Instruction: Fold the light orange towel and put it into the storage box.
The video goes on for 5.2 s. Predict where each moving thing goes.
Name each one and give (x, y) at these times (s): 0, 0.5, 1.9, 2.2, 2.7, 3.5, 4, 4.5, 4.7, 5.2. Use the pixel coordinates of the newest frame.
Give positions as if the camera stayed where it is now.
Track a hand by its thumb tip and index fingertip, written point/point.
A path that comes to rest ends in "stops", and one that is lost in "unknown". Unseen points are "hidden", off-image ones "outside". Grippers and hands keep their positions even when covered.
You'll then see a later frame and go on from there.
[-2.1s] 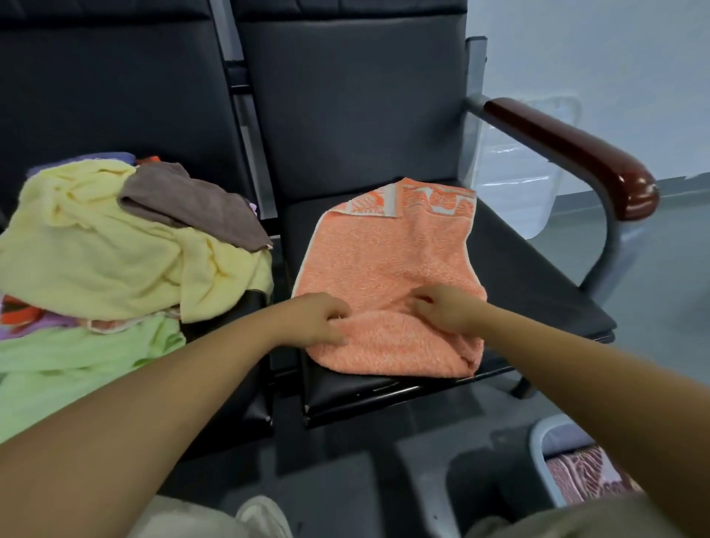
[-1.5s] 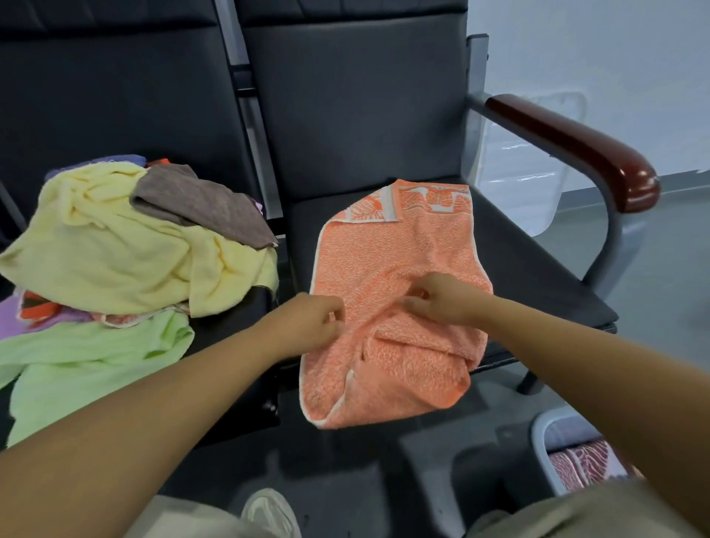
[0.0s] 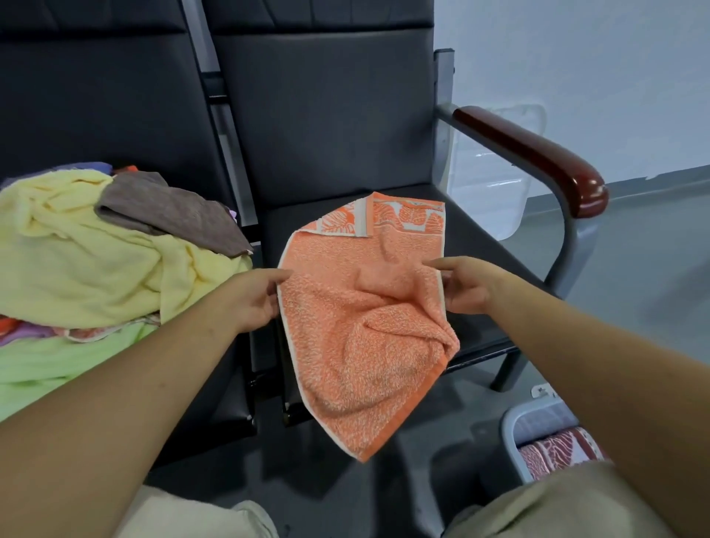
light orange towel: (366, 311) (365, 223) (361, 203) (356, 153) (354, 155) (374, 322) (361, 318) (354, 314) (349, 313) (344, 311)
left hand: (298, 278)/(301, 278) (251, 121)/(255, 113) (220, 80)/(217, 73) (219, 11)/(219, 6) (237, 129)/(236, 129) (261, 275)/(256, 283) (266, 277)/(263, 286) (277, 271)/(257, 276) (293, 288)/(252, 282) (283, 317)/(280, 311)
right hand: (420, 266)/(412, 269) (496, 122)/(480, 125) (497, 89)/(493, 96) (483, 26)/(482, 29) (486, 123)/(480, 117) (467, 264)/(461, 271) (436, 263)/(436, 267) (429, 256)/(435, 256) (376, 285)/(383, 280) (350, 313)/(339, 291)

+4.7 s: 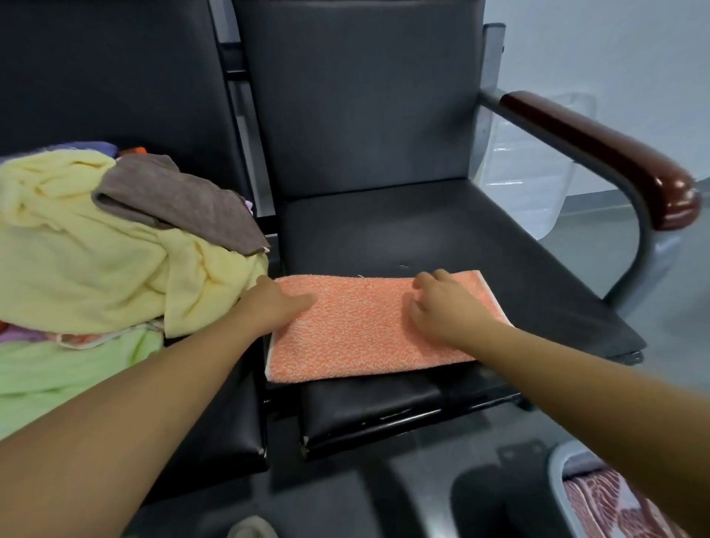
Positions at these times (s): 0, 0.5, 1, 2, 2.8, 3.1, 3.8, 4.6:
light orange towel: (377, 326) (373, 324) (348, 325) (387, 336) (418, 265) (511, 313) (667, 520) (599, 500)
left hand: (315, 295)/(268, 284) (303, 330)/(300, 321) (350, 266)/(350, 257) (385, 366)/(379, 306) (389, 248)/(399, 283) (503, 304)/(491, 292) (665, 502)/(685, 465) (651, 430)/(625, 438)
right hand: (410, 298)/(418, 290) (380, 329)/(367, 301) (338, 302)/(324, 298) (415, 297)/(423, 304) (477, 227)/(464, 239) (596, 303)/(589, 312) outside outside

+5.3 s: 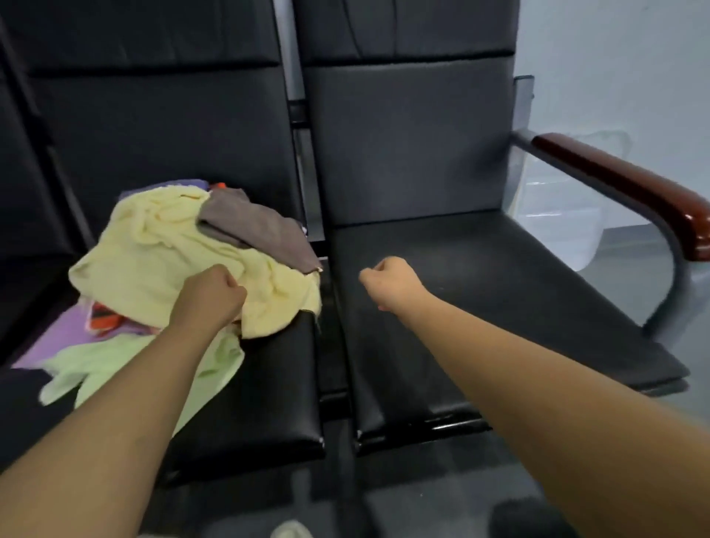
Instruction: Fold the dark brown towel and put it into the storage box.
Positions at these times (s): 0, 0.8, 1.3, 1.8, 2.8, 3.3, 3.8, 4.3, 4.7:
dark brown towel: (255, 228) (251, 230) (357, 306) (383, 340) (391, 344) (401, 352) (427, 286) (412, 292) (426, 363)
left hand: (235, 291)/(232, 294) (214, 264)/(189, 239) (321, 232)/(330, 228) (408, 270)/(398, 282) (380, 262)/(373, 280) (371, 288)/(354, 294) (347, 236)/(371, 225) (349, 300)/(359, 304) (364, 362)/(378, 362)
right hand: (365, 274)/(373, 285) (261, 208)/(267, 220) (378, 249)/(380, 265) (440, 279)/(450, 289) (502, 254)/(500, 261) (486, 255)/(487, 264) (522, 196)/(519, 205) (517, 278)/(524, 282) (512, 331)/(514, 333)

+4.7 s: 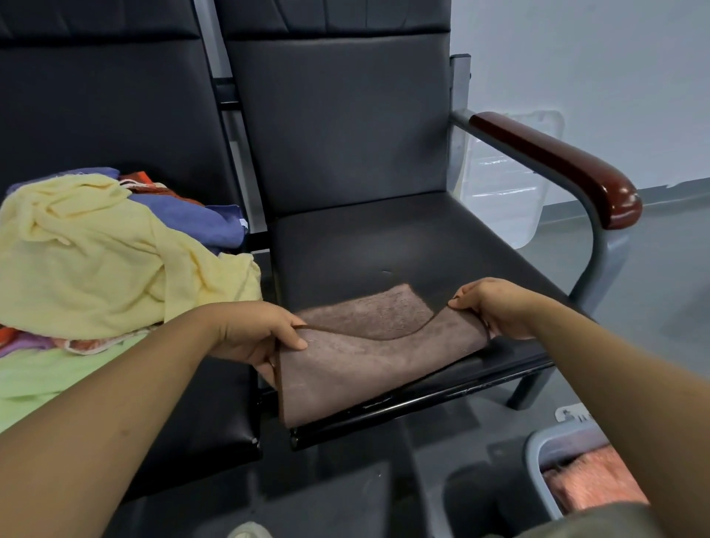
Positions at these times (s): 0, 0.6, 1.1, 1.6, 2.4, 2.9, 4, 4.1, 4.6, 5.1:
dark brown towel: (372, 349) (344, 343) (346, 337) (348, 337) (346, 318) (358, 355) (460, 258) (508, 274) (697, 457) (640, 515)
left hand: (302, 355)/(319, 353) (267, 326)/(264, 326) (259, 318)/(263, 316) (292, 328)/(282, 327) (303, 279)/(299, 278) (358, 324)/(351, 304) (410, 267)/(422, 278) (451, 275)/(454, 275) (648, 438)/(637, 426) (589, 467)/(589, 462)
right hand: (453, 310)/(454, 312) (408, 302)/(415, 308) (414, 300)/(421, 306) (424, 294)/(431, 286) (339, 330)/(333, 308) (369, 321)/(370, 325) (463, 229)/(451, 238) (515, 242)/(505, 254) outside outside

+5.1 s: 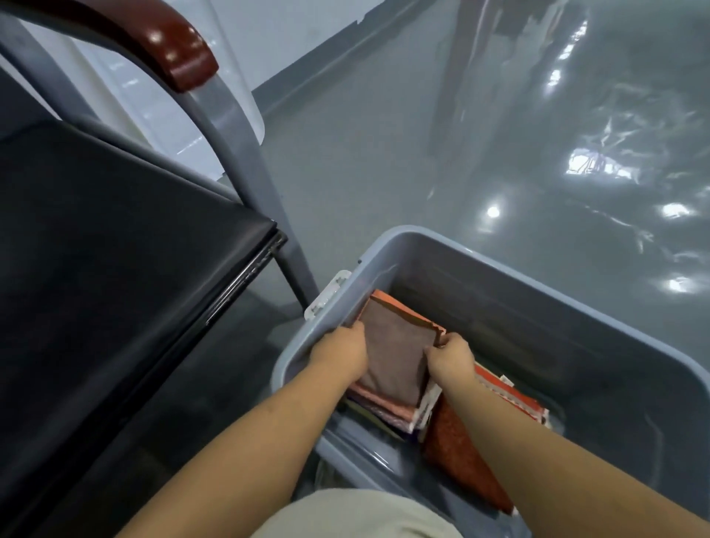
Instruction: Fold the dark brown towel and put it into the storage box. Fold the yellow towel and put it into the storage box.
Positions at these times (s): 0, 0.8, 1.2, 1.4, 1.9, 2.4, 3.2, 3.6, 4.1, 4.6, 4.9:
dark brown towel: (395, 353) (296, 413) stops
left hand: (349, 344)/(353, 334) outside outside outside unknown
right hand: (430, 349)/(435, 347) outside/(24, 292) outside outside unknown

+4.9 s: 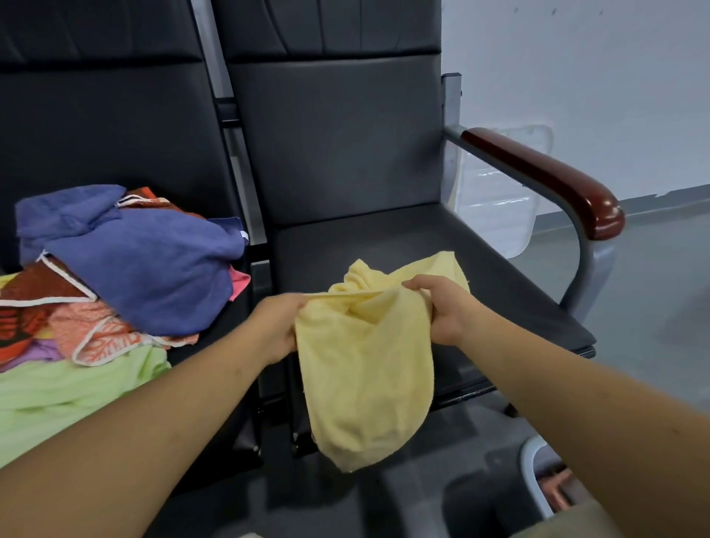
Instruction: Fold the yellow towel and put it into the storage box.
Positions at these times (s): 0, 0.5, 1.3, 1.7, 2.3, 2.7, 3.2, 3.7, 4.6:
yellow towel: (368, 355) (357, 367) (372, 325) (373, 293) (350, 284) (352, 237) (371, 186) (372, 206) (378, 258)
left hand: (316, 308)/(330, 308) (286, 319)/(300, 316) (270, 286)/(267, 272) (237, 148)/(259, 165) (232, 123)/(246, 132) (193, 96)/(194, 84) (215, 94)/(220, 73) (233, 106)/(240, 98) (254, 190)/(253, 207)
right hand: (396, 291)/(398, 295) (413, 295)/(399, 298) (454, 209)/(439, 210) (468, 141)/(445, 149) (437, 177)/(410, 203) (486, 111)/(482, 102) (517, 58)/(517, 59) (490, 84)/(485, 84) (498, 196)/(504, 196)

